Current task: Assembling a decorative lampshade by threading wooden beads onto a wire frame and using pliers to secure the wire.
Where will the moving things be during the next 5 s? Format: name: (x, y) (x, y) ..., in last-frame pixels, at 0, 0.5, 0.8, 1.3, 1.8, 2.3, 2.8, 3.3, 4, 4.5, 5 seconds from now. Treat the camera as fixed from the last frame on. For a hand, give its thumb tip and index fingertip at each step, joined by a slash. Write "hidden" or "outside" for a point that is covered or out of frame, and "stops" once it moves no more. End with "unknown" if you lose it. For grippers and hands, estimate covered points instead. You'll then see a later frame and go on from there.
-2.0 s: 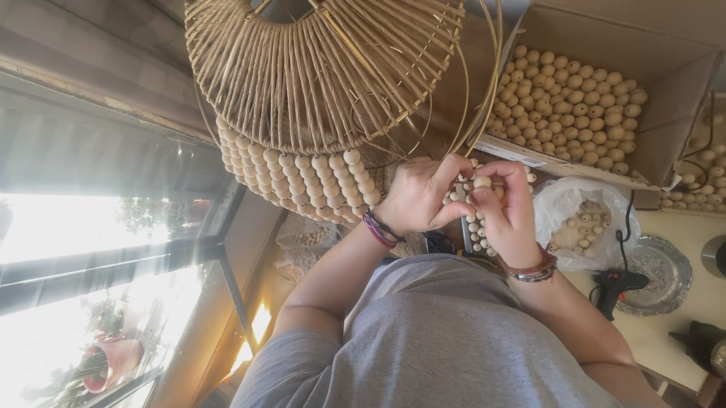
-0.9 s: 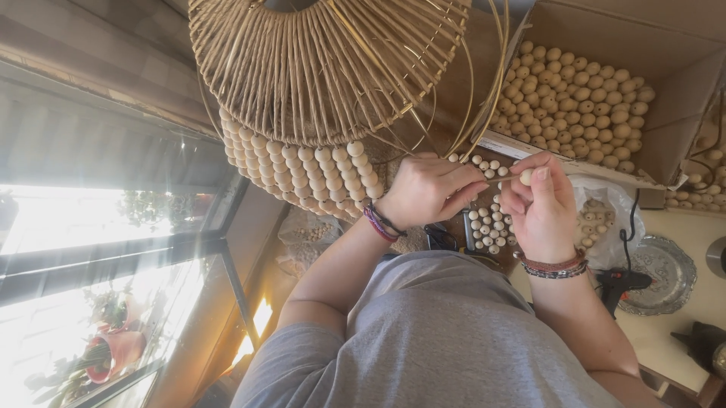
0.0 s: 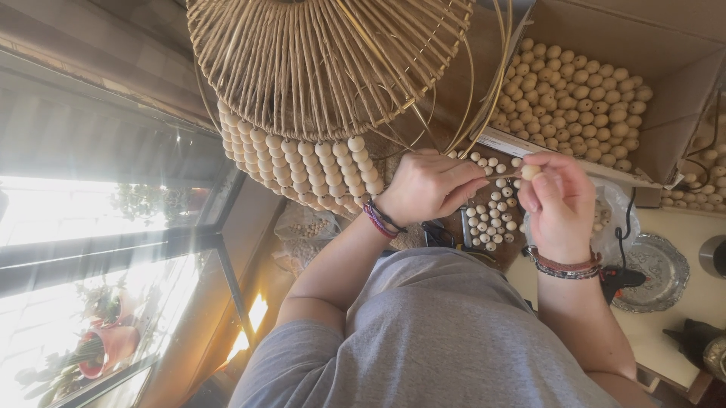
thin beading wire: (500, 177) (494, 176) (497, 171) (500, 176) (500, 175) (495, 179) (485, 181) (502, 177) (502, 171) (504, 175) (499, 179)
small wooden bead: (531, 171) (514, 177) (478, 173) hidden hidden hidden hidden hidden hidden hidden hidden
small wooden bead: hidden hidden (506, 196) (519, 173) (523, 179) (511, 180) hidden hidden hidden hidden hidden
left hand: (482, 180)/(482, 181) (482, 181)/(480, 177) (486, 206)/(485, 148) (483, 179)/(483, 179) (483, 176)/(483, 179) (483, 177)/(482, 181) (492, 190)/(489, 179) (483, 176)/(489, 174) (489, 174)/(488, 170) (485, 177)/(485, 173) (484, 179)/(480, 177)
right hand: (537, 175)/(528, 161) (517, 179)/(512, 165) (480, 178)/(494, 160) (522, 179)/(519, 164) (524, 189)/(529, 170) (519, 189)/(514, 169) (494, 178)/(494, 172) (468, 180)/(467, 166) (473, 165)/(464, 158) (550, 161)/(511, 168) (520, 188)/(521, 168)

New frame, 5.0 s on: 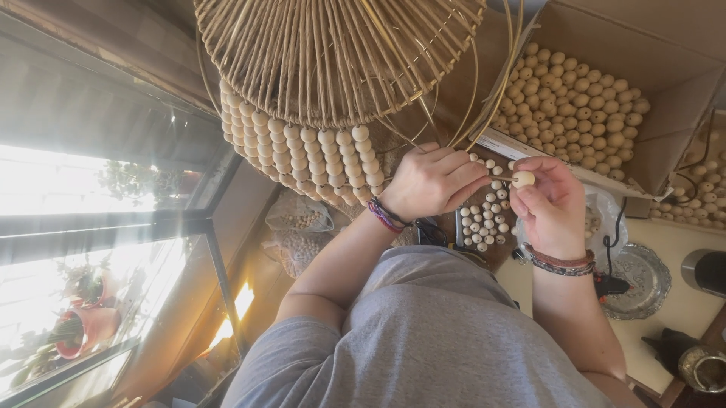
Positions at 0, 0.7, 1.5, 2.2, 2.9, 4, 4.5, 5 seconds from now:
small wooden bead: (523, 179) (480, 178) hidden hidden hidden hidden hidden hidden
small wooden bead: (519, 202) (511, 198) (518, 177) (506, 174) hidden hidden hidden hidden
left hand: (486, 177)/(482, 175) (484, 188)/(493, 159) (487, 174)/(491, 167) (490, 173)/(492, 163) (498, 179)/(487, 166) (492, 172)/(492, 168) stops
right hand: (519, 189)/(521, 169) (472, 182)/(493, 168) (518, 187)/(520, 166) (501, 181)/(514, 165) (510, 162)/(525, 162) (559, 229)/(566, 220) (557, 220)/(566, 207) (591, 222)/(608, 216)

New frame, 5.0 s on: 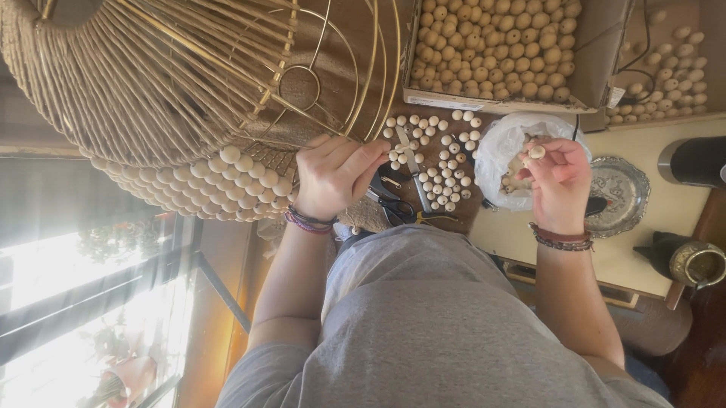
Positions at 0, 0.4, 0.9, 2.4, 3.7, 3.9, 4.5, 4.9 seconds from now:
pale wooden bead: hidden hidden hidden (412, 148) (382, 155) stops
pale wooden bead: hidden hidden hidden hidden (444, 145) (432, 142) (434, 140) (427, 143)
left hand: (382, 156)/(385, 150) (384, 158)/(387, 151) (385, 157)/(384, 152) (393, 176)/(378, 149) (397, 170)/(377, 144) stops
right hand: (527, 159)/(542, 147) (529, 167)/(538, 161) (518, 147)/(523, 137) (409, 155)/(408, 138) (438, 146)/(436, 133) (435, 148)/(433, 133) (422, 152)/(438, 134) (416, 154)/(432, 136)

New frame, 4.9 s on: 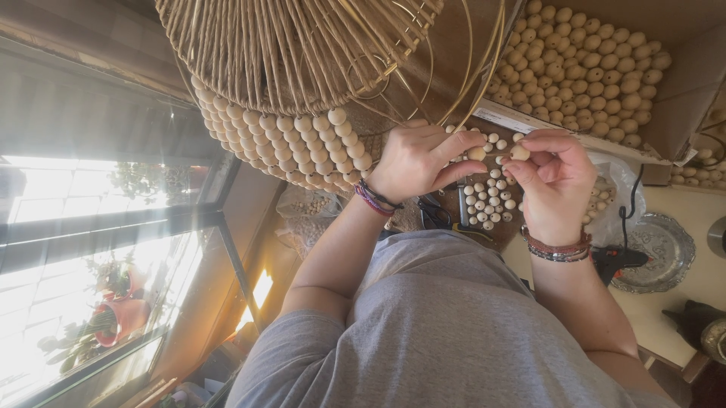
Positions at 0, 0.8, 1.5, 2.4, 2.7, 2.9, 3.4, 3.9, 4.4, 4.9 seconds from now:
thin beading wire: (497, 154) (484, 148) (494, 141) (496, 144) (496, 146) (490, 146) (489, 148) (493, 146) (486, 147) (475, 170)
pale wooden bead: hidden hidden hidden (512, 139) (527, 145) (512, 148) (485, 149) (458, 150) (461, 150) hidden
pale wooden bead: hidden hidden hidden hidden hidden hidden (520, 159) (522, 150) (506, 149) hidden
left hand: (488, 170)/(478, 140) (480, 154)/(473, 151) (475, 145)/(476, 142) (479, 146)/(477, 146) (478, 147)/(475, 149) (481, 149)/(477, 146) (484, 156)/(482, 144) (475, 148)/(477, 140) (478, 147)/(477, 141) (491, 176)/(491, 151)
right hand: (503, 161)/(527, 147) (494, 143)/(497, 143) (479, 148)/(485, 136) (521, 140)/(492, 133) (538, 151)/(507, 142) (509, 153)/(498, 140) (516, 169)/(503, 142) (523, 157)/(524, 132) (512, 161)/(516, 141) (485, 165)/(485, 161)

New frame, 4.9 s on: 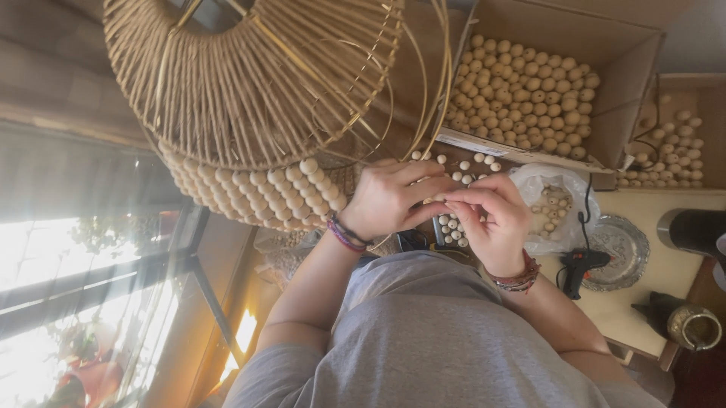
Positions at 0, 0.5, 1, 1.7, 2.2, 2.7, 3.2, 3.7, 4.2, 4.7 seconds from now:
thin beading wire: (440, 202) (459, 180) (459, 173) (457, 166) (465, 167) (463, 175) (449, 176) (448, 177) (459, 173) (467, 176)
large wooden bead: hidden hidden hidden hidden (492, 160) (492, 167) (476, 171) (463, 174) hidden hidden
left hand: (455, 208)/(452, 185) (444, 183)/(445, 179) (442, 175)/(446, 173) (443, 172)/(438, 169) (445, 173)/(439, 173) (446, 179)/(442, 178) (456, 197)/(447, 148) (443, 178)/(442, 175) (454, 190)/(453, 172) (449, 176)/(442, 176)
right hand: (449, 195)/(449, 192) (518, 132)/(518, 123) (480, 111)/(477, 98) (496, 108)/(493, 98) (506, 159)/(473, 141) (495, 177)/(489, 154) (472, 180)/(472, 150) (461, 180)/(460, 155) (477, 175)/(465, 169) (498, 176)/(488, 152)

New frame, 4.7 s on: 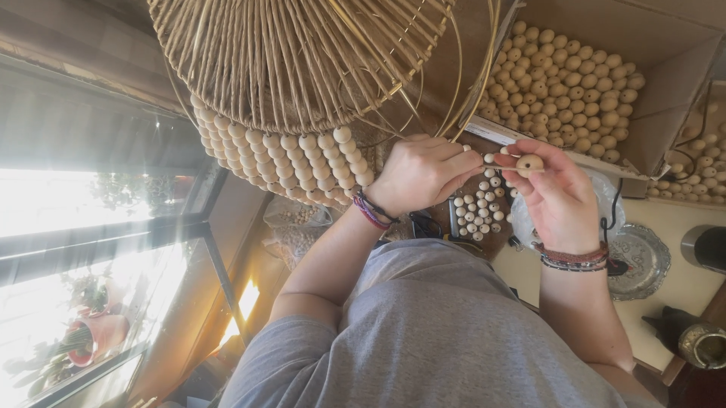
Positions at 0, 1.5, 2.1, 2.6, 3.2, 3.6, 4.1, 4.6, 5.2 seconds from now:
thin beading wire: (499, 168) (478, 156) (478, 166) (486, 159) (497, 169) (495, 168) (490, 172) (484, 171) (485, 154)
pale wooden bead: hidden hidden hidden hidden (506, 177) (516, 169) (477, 175) hidden hidden
right hand: (530, 171)/(521, 146) (481, 162)/(485, 152) (510, 193)/(509, 190) (477, 175)/(479, 158) (508, 189)/(507, 169) (521, 180)/(520, 159) (485, 176)/(483, 166) (501, 173)/(495, 169) (483, 167)/(485, 155)

